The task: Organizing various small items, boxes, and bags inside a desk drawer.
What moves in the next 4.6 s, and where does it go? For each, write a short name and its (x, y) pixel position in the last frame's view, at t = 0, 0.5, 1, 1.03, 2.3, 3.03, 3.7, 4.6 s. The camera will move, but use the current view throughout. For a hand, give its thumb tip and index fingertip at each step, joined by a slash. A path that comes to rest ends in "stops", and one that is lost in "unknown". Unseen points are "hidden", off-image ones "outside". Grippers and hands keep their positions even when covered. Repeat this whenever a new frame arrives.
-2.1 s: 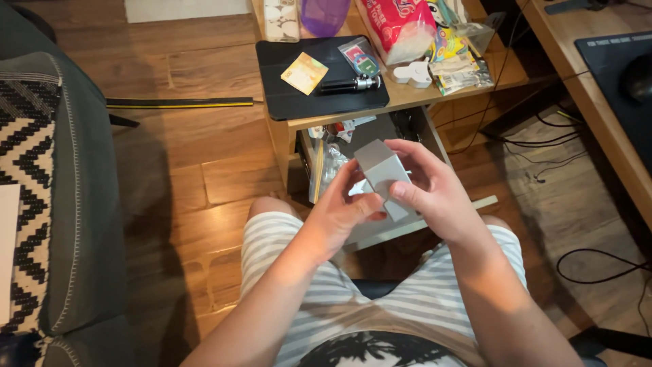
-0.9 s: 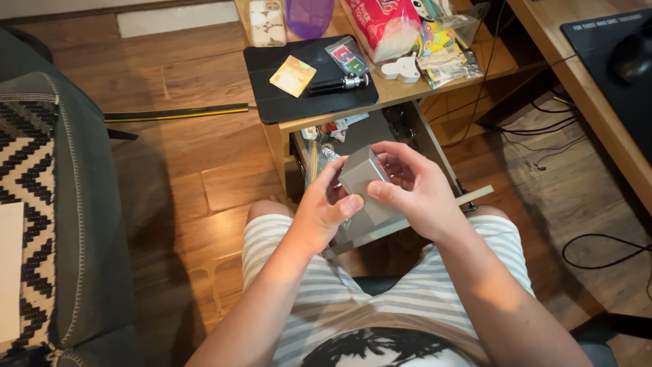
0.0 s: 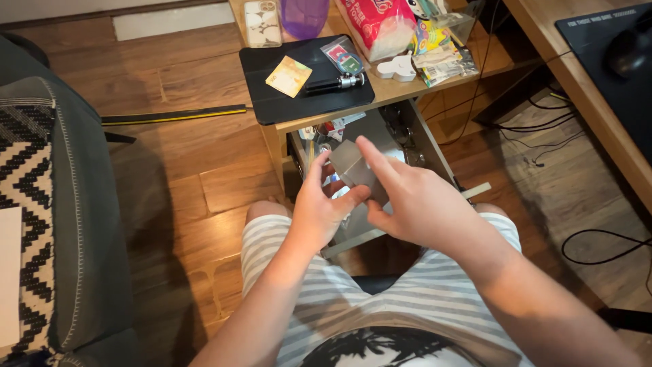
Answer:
gray cardboard glasses box: (357, 173) (374, 172) (396, 173) (396, 171) (369, 168) (359, 174) (298, 150) (275, 140)
Ray-Ban booklet in plastic sleeve: hidden (367, 178) (367, 198) (370, 197) (362, 218) (403, 204) (497, 197) (422, 192)
left hand: (363, 191)/(335, 150) (340, 201)/(343, 152) (308, 210)/(354, 156) (310, 207)/(353, 154) (349, 171)/(343, 164) (346, 173)/(341, 167) (283, 145)/(284, 145) (257, 136)/(259, 136)
right hand: (374, 210)/(363, 139) (420, 177)/(405, 110) (487, 167)/(467, 98) (487, 165)/(469, 97) (365, 194)/(371, 184) (402, 177)/(388, 168) (468, 168)/(463, 181) (418, 174)/(408, 177)

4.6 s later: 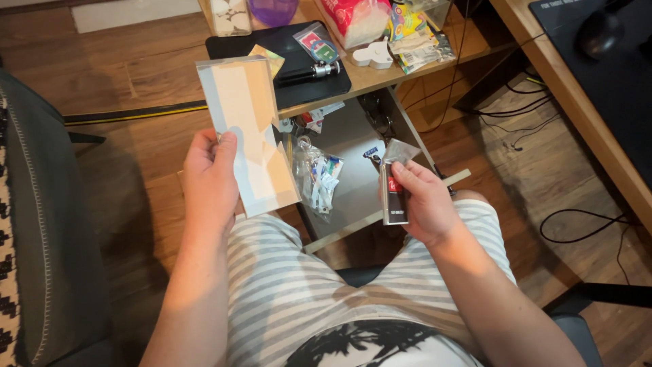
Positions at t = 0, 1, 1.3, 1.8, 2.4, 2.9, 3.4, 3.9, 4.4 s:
gray cardboard glasses box: (250, 138) (353, 170) (350, 194) (312, 219) (237, 274) (226, 330) (255, 274) (313, 181) (313, 173)
Ray-Ban booklet in plastic sleeve: (396, 186) (362, 219) (385, 227) (331, 261) outside outside outside hidden hidden
left hand: (230, 134)/(233, 133) (318, 202)/(329, 192) (329, 245)/(335, 242) (314, 241)/(313, 243) (127, 335)/(116, 323) outside (209, 279)/(199, 248) (300, 187)/(285, 182) (299, 182)/(293, 179)
right hand: (398, 166)/(388, 170) (355, 179)/(342, 179) (346, 183)/(330, 184) (313, 212)/(310, 209) (234, 276)/(238, 249) (217, 315)/(218, 296) (275, 265)/(257, 250) (369, 199)/(361, 175) (465, 54)/(473, 59)

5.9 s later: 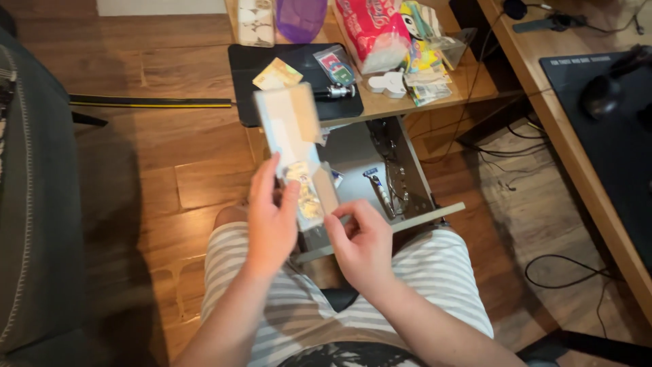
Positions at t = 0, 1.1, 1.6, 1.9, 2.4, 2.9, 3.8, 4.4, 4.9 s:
gray cardboard glasses box: (297, 158) (335, 181) (271, 82) (255, 65) (265, 57) stops
small yellowish plastic packet: (305, 194) (326, 212) (272, 115) (257, 88) (261, 66) stops
clear zip bag of small items: (322, 182) (322, 182) (322, 182) (322, 182) (312, 188) (320, 182) (354, 208) (335, 214) (342, 212)
blue and silver razor: (379, 191) (379, 191) (379, 191) (379, 191) (379, 191) (379, 191) (379, 191) (379, 191) (366, 180)
left hand: (297, 184)/(280, 155) (316, 195)/(310, 185) (259, 168)/(265, 166) (249, 164)/(256, 164) (294, 196)/(291, 190) (306, 208)/(313, 204) (308, 231)/(308, 212) (310, 227)/(308, 214) (303, 190)/(300, 184)
right hand: (328, 217)/(335, 218) (356, 223)/(356, 209) (301, 122)/(303, 122) (281, 90)/(287, 102) (350, 168)/(349, 174) (339, 196)/(332, 176) (373, 191)/(374, 191) (364, 202)/(359, 199) (372, 191)/(378, 189)

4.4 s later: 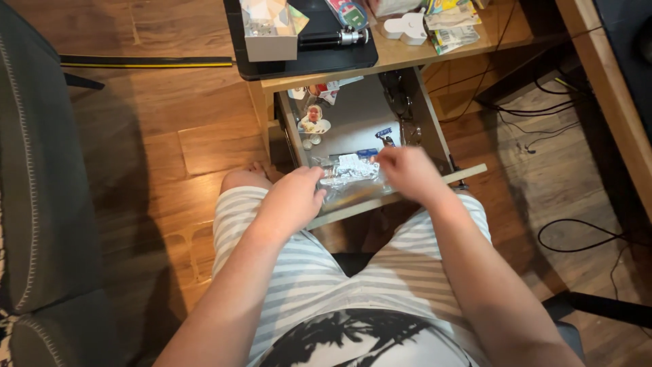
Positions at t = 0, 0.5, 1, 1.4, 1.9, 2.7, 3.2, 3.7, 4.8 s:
blue and silver razor: (386, 139) (391, 143) (434, 120) (437, 119) (438, 110) (452, 137) (464, 110) (458, 107) (422, 128)
left hand: (325, 192)/(323, 179) (317, 154)/(314, 148) (301, 103)/(298, 100) (302, 106)/(298, 106) (337, 144)/(332, 140) (359, 152)/(361, 147) (359, 133)/(343, 88) (371, 125)/(354, 83) (345, 126)/(347, 102)
right hand: (381, 166)/(376, 163) (389, 156)/(395, 154) (384, 146)/(387, 147) (380, 146)/(379, 145) (369, 129)/(366, 130) (379, 156)/(370, 140) (387, 136)/(372, 124) (383, 138)/(369, 121) (375, 141)/(355, 147)

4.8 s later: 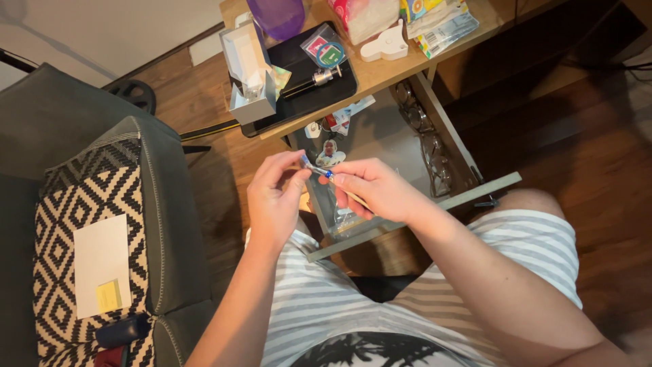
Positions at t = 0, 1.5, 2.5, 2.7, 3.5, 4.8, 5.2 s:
blue and silver razor: (328, 175) (357, 171) (410, 151) (418, 161) (435, 176) stops
small red and white box: (335, 119) (335, 119) (342, 113) (343, 112) (377, 148) (383, 118) (407, 111)
left hand: (308, 172)/(301, 154) (331, 167)/(324, 155) (355, 112)/(336, 109) (345, 118)/(332, 117) (376, 172)/(357, 143) (389, 119)/(372, 112) (365, 152)/(360, 144)
right hand: (337, 179)/(324, 187) (358, 172)/(354, 182) (415, 165)/(423, 163) (408, 151)/(423, 154) (378, 155)/(374, 137) (382, 184)/(388, 192) (381, 180)/(388, 189)

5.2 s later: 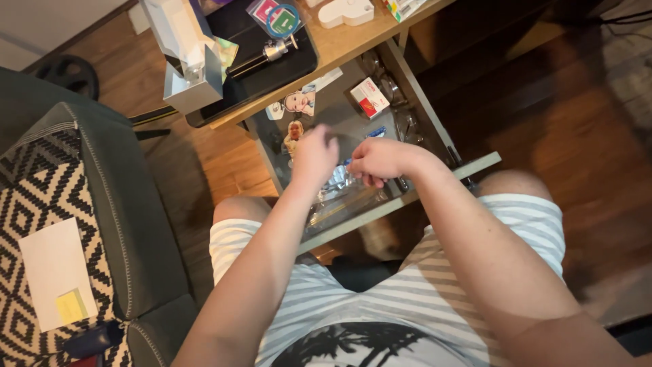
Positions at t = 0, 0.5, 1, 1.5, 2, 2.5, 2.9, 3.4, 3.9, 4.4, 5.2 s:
cutout photo of baby in cream outfit: (294, 137) (300, 128) (308, 129) (349, 138) (354, 135) (354, 131) (357, 129) (358, 116) (348, 124) (340, 150) (321, 151)
cutout photo of baby face with blue: (300, 103) (300, 103) (300, 103) (300, 103) (307, 99) (307, 135) (336, 147) (348, 139) (329, 146) (329, 143) (332, 149)
left hand: (334, 140)/(329, 131) (305, 134)/(294, 130) (322, 139)/(300, 136) (332, 120)/(334, 132) (316, 112)/(297, 92) (305, 119)/(301, 115) (338, 146)/(317, 132) (351, 139)/(335, 116) (322, 151)/(318, 143) (322, 136)/(323, 125) (313, 151)/(312, 156)
right hand: (352, 171)/(360, 179) (351, 167)/(362, 177) (351, 162)/(358, 170) (354, 141)/(352, 139) (360, 134)/(355, 133) (366, 125)/(356, 125) (370, 120)/(362, 124) (366, 118)/(364, 116) (358, 119)/(355, 114) (340, 133)/(329, 136) (330, 151)/(335, 141)

